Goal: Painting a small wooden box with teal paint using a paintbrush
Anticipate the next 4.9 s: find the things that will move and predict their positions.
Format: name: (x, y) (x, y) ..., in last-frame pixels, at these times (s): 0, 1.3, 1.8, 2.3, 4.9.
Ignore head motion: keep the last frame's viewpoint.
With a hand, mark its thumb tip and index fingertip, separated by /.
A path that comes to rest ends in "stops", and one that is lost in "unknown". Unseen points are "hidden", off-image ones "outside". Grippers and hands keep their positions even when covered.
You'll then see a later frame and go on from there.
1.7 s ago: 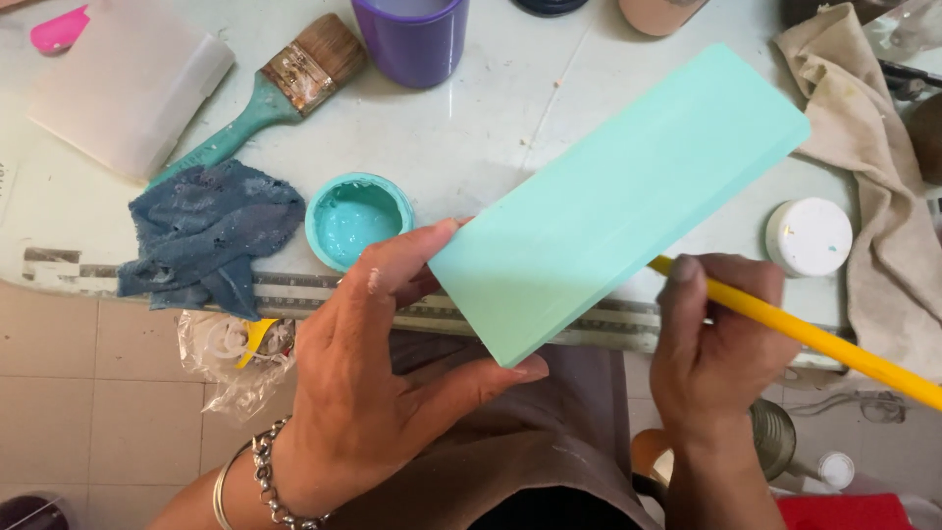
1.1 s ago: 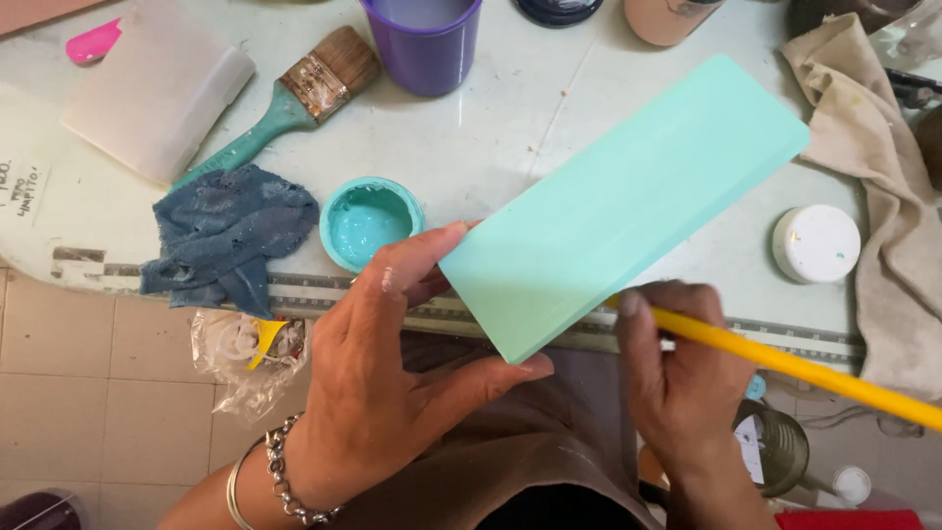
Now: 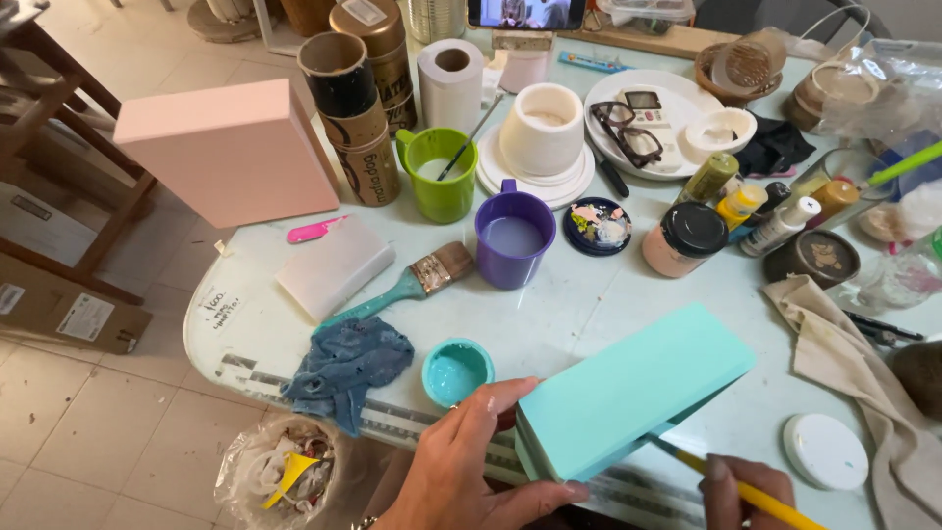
teal wooden box: (633, 395) (635, 377) (631, 375) (628, 374) (653, 433)
yellow-handled paintbrush: (743, 490) outside outside outside hidden
small jar of teal paint: (458, 372) (458, 372) (458, 372) (458, 372) (445, 422)
left hand: (577, 495)/(529, 385) (559, 477)/(514, 363) (557, 472)/(510, 366) (555, 466)/(513, 358) (479, 446)/(416, 370)
right hand: (712, 471)/(708, 470) (673, 499)/(678, 504) (707, 521)/outside outside unknown

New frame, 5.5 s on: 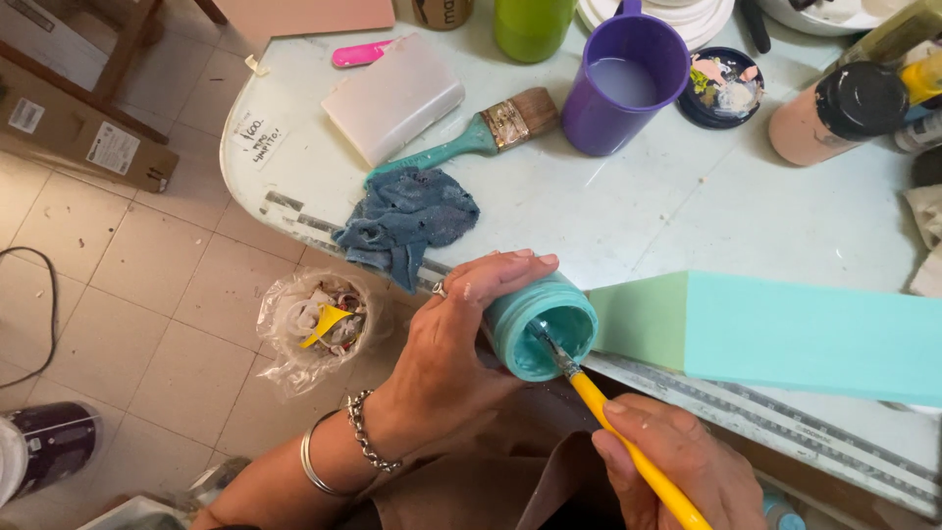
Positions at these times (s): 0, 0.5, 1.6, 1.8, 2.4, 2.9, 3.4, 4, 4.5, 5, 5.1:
teal wooden box: (777, 334) (777, 334) (832, 278) (833, 274) (833, 268) (838, 265) (840, 260) stops
yellow-handled paintbrush: (636, 450) outside (832, 459) (847, 441) (835, 440) (850, 430) (830, 409) (859, 402) (870, 427) (853, 457) (850, 455)
small jar of teal paint: (542, 330) (526, 271) (536, 253) stops
left hand: (563, 348)/(528, 268) (557, 311)/(506, 215) (726, 303)/(734, 207) (728, 300)/(738, 204) (728, 292)/(732, 200) (728, 288)/(733, 197) (723, 278)/(730, 189) (721, 278)/(728, 189) (715, 277)/(724, 189) stops
right hand: (610, 425)/(616, 407) outside (755, 399)/(758, 398) (781, 391)/(780, 396) (740, 371)/(748, 372) (767, 363)/(773, 367) (746, 348)/(750, 352) (777, 337)/(786, 344) (814, 378)/(815, 383) (796, 400)/(795, 402) (782, 396)/(788, 399)

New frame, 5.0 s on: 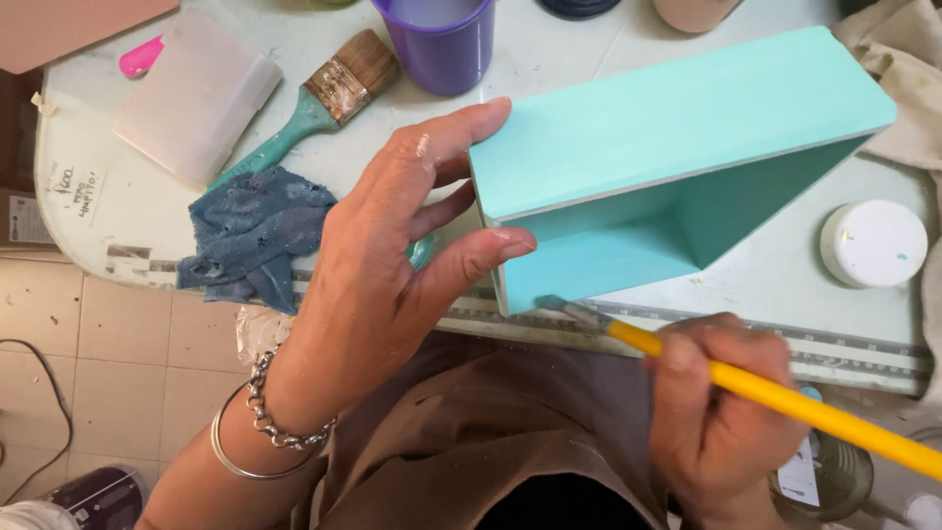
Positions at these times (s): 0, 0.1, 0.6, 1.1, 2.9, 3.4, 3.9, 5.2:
teal wooden box: (674, 168) (674, 168) (668, 171) (633, 168) (637, 222) (592, 194) stops
yellow-handled paintbrush: (765, 393) (765, 389) (814, 371) outside (907, 281) (822, 341) (838, 335) (548, 352)
small jar of teal paint: (405, 240) (405, 240) (405, 240) (405, 240) (405, 240) (405, 240) (361, 249) (368, 281)
left hand: (515, 241)/(493, 117) (516, 243)/(493, 119) (512, 240)/(490, 120) (517, 242)/(471, 123) (508, 288)/(522, 249) (481, 364)/(464, 324) (427, 277)/(339, 203) (431, 291)/(356, 241)
right hand: (694, 340)/(700, 338) (683, 336)/(696, 334) (732, 316)/(749, 324) outside/(923, 452) (872, 284)/(891, 234) (817, 312)/(845, 240) (750, 381)/(694, 384) (489, 323)/(505, 310)

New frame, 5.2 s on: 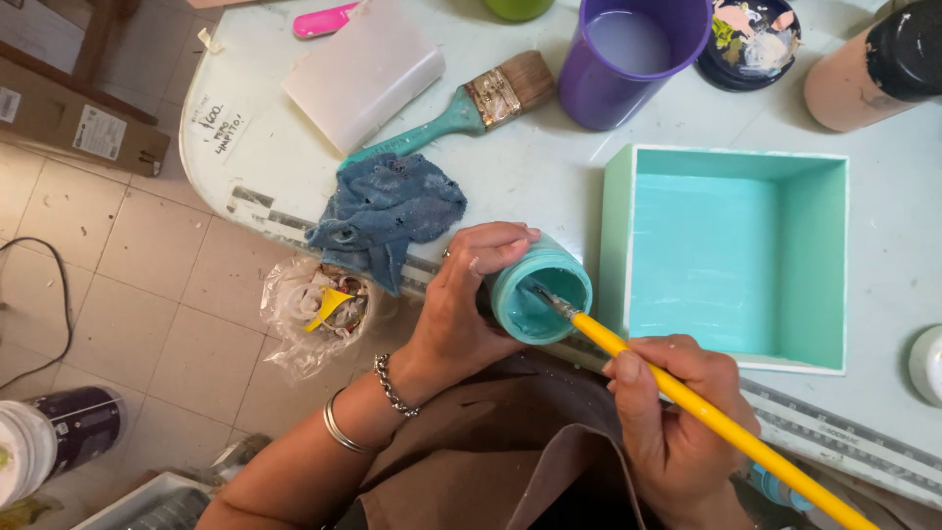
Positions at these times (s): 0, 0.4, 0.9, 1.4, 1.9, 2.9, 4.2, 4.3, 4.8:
yellow-handled paintbrush: (692, 403) (702, 418) outside outside outside outside (810, 522) (795, 520) (757, 524)
small jar of teal paint: (540, 294) (545, 293) (537, 268) (538, 263) stops
left hand: (562, 313)/(521, 251) (565, 316)/(523, 247) (571, 304)/(524, 224) (569, 302)/(522, 224) (581, 302)/(545, 242) (584, 299)/(553, 246) (577, 305)/(530, 224) stops
right hand: (632, 361)/(645, 351) (655, 382)/(664, 369) outside outside outside outside outside outside outside

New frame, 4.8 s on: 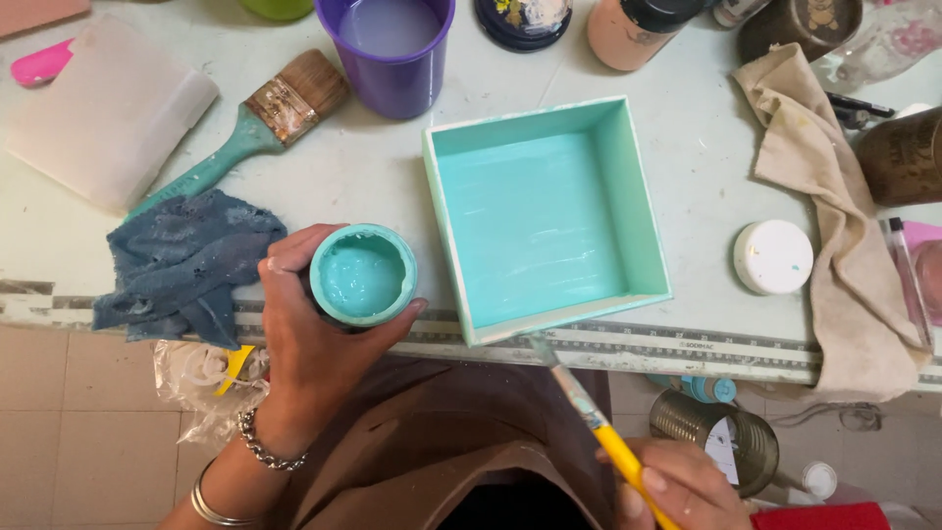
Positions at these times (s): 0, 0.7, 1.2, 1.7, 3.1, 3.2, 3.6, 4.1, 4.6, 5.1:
yellow-handled paintbrush: (624, 462) (667, 455) (697, 449) (749, 449) (781, 408) (750, 405) (515, 387) (516, 377) (633, 431) (751, 460)
small jar of teal paint: (362, 275) (357, 277) (357, 278) (355, 278) (379, 274) (382, 278) (384, 295) (386, 294) (374, 283) (370, 281)
left hand: (417, 305)/(337, 236) (416, 305)/(343, 240) (417, 306)/(347, 243) (420, 305)/(353, 244) (427, 304)/(341, 235) (421, 309)/(328, 239) (410, 324)/(321, 261) (410, 320)/(323, 259) (424, 327)/(313, 244) (504, 380)/(494, 324)
right hand: (636, 483)/(644, 464) (666, 467)/(679, 449) (685, 465)/(703, 454) (749, 453)/(766, 451) (805, 452)/(829, 443) unknown

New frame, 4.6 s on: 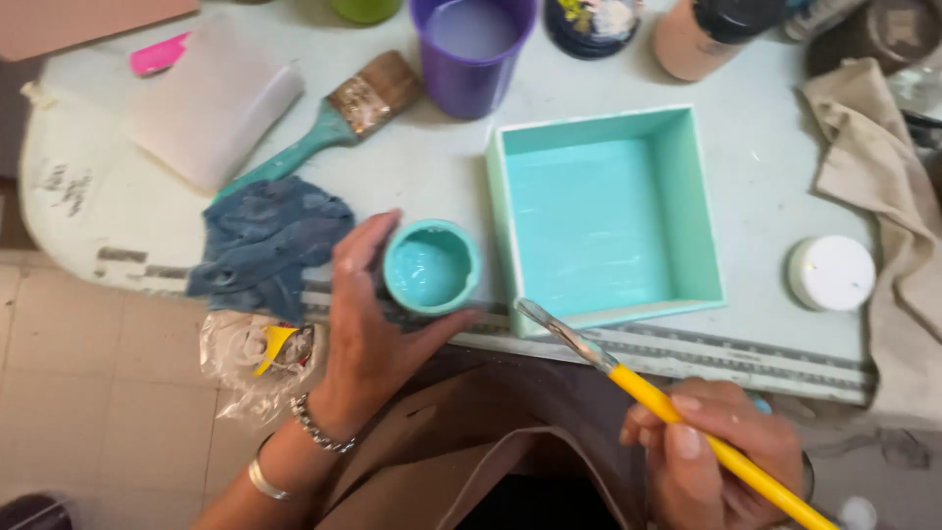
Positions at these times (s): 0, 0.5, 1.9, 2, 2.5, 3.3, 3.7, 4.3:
teal wooden box: (606, 218) (616, 221) (618, 219) (635, 227) (646, 228) (639, 224) stops
yellow-handled paintbrush: (684, 424) (798, 470) (812, 462) (841, 463) (778, 472) (681, 468) (691, 462) (689, 466)
left hand: (477, 312)/(385, 226) (551, 369)/(549, 312) (545, 335)/(551, 329) (567, 339)/(565, 343) (554, 325)/(589, 319) (560, 354)/(583, 314) (561, 352)/(577, 316) (559, 351)/(575, 316)
right hand: (683, 423)/(686, 402) (790, 461)/(814, 466) (809, 458)/(831, 460) (835, 459)/(854, 464) (772, 470)/(787, 459) (682, 483)/(679, 467) (692, 491)/(685, 471) (702, 484)/(699, 473)

